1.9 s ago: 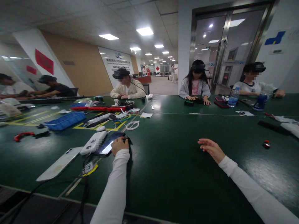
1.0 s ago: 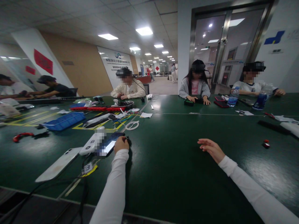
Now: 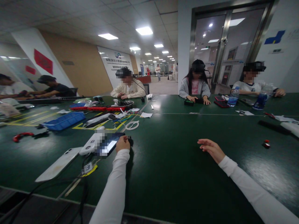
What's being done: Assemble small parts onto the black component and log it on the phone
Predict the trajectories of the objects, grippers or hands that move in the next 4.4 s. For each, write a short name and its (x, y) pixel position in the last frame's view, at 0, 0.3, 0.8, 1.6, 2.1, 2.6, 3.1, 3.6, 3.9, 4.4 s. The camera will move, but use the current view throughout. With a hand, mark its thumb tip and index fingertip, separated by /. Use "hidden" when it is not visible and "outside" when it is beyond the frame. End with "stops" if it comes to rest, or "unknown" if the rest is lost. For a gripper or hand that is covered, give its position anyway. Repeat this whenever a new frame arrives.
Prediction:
bunch of small black components: (130, 141) (152, 138) (198, 154) (197, 152) (196, 152) (196, 152) (196, 153) (186, 144) (149, 137) (128, 142)
small black and silver part: hidden hidden hidden hidden (187, 140) (163, 128) (188, 141) hidden hidden hidden
left hand: (128, 140)/(128, 137) (151, 140)/(152, 136) (194, 155)/(196, 150) (193, 153)/(194, 150) (187, 143)/(187, 140) (164, 131)/(162, 129) (187, 144)/(187, 141) (184, 145)/(184, 142) (148, 137)/(147, 134) (123, 138)/(120, 137)
right hand: (204, 146)/(199, 141) (200, 150)/(197, 142) (195, 162)/(191, 143) (197, 162)/(192, 142) (197, 162)/(192, 142) (197, 161)/(192, 142) (204, 152)/(195, 139) (202, 149)/(197, 140) stops

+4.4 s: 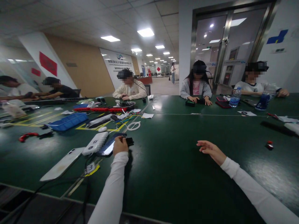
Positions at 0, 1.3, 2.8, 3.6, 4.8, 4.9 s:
left hand: (125, 139)/(122, 137) (127, 141)/(123, 142) (128, 141)/(124, 141) (129, 142)/(127, 139) (131, 142)/(130, 137) (133, 141)/(132, 137)

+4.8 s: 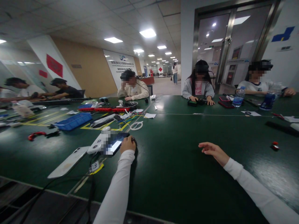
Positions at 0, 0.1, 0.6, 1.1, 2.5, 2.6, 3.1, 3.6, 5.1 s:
bunch of small black components: (134, 142) (136, 141) (174, 143) (201, 151) (199, 150) (199, 150) (197, 150) (195, 148) (135, 141)
small black and silver part: hidden hidden hidden hidden (188, 139) (183, 135) (179, 133) (196, 146) hidden
left hand: (134, 141)/(133, 137) (136, 140)/(135, 136) (173, 145)/(175, 138) (196, 152)/(198, 145) (187, 141)/(187, 138) (183, 138)/(182, 135) (180, 136)/(179, 134) (194, 149)/(196, 146) (131, 140)/(128, 141)
right hand: (205, 151)/(200, 145) (205, 151)/(200, 145) (204, 151)/(200, 143) (202, 158)/(198, 141) (200, 157)/(197, 143) (200, 157)/(197, 143) (206, 154)/(198, 141) (207, 151)/(201, 139) (206, 152)/(201, 142)

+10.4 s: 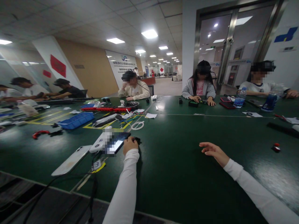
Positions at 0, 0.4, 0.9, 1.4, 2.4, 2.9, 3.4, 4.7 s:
bunch of small black components: (137, 141) (148, 140) (183, 155) (193, 156) (200, 153) (200, 153) (196, 154) (197, 153)
left hand: (135, 140)/(134, 138) (146, 141)/(148, 137) (182, 155)/(185, 150) (193, 157)/(196, 153) (195, 154)/(197, 150) (195, 154)/(197, 150) (190, 146)/(190, 143) (190, 150)/(191, 147)
right hand: (206, 152)/(201, 144) (206, 152)/(201, 144) (205, 154)/(200, 144) (207, 154)/(199, 144) (200, 162)/(194, 145) (199, 162)/(195, 145) stops

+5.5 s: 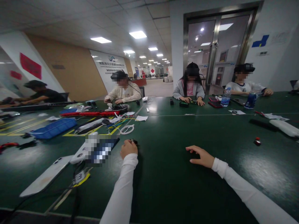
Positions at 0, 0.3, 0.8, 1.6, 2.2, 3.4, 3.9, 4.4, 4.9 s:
bunch of small black components: (135, 144) (122, 147) (121, 148) (121, 148) (122, 148) (144, 144) (191, 156) stops
left hand: (134, 142)/(131, 142) (119, 145)/(116, 146) (116, 147)/(113, 147) (118, 146)/(115, 147) (119, 146)/(116, 147) (144, 146)/(141, 140) (187, 162)/(188, 150) stops
right hand: (191, 161)/(187, 148) (192, 161)/(187, 149) (192, 161)/(187, 149) (192, 161)/(187, 149) (192, 161)/(187, 149) (192, 161)/(187, 150) (192, 167)/(186, 147) stops

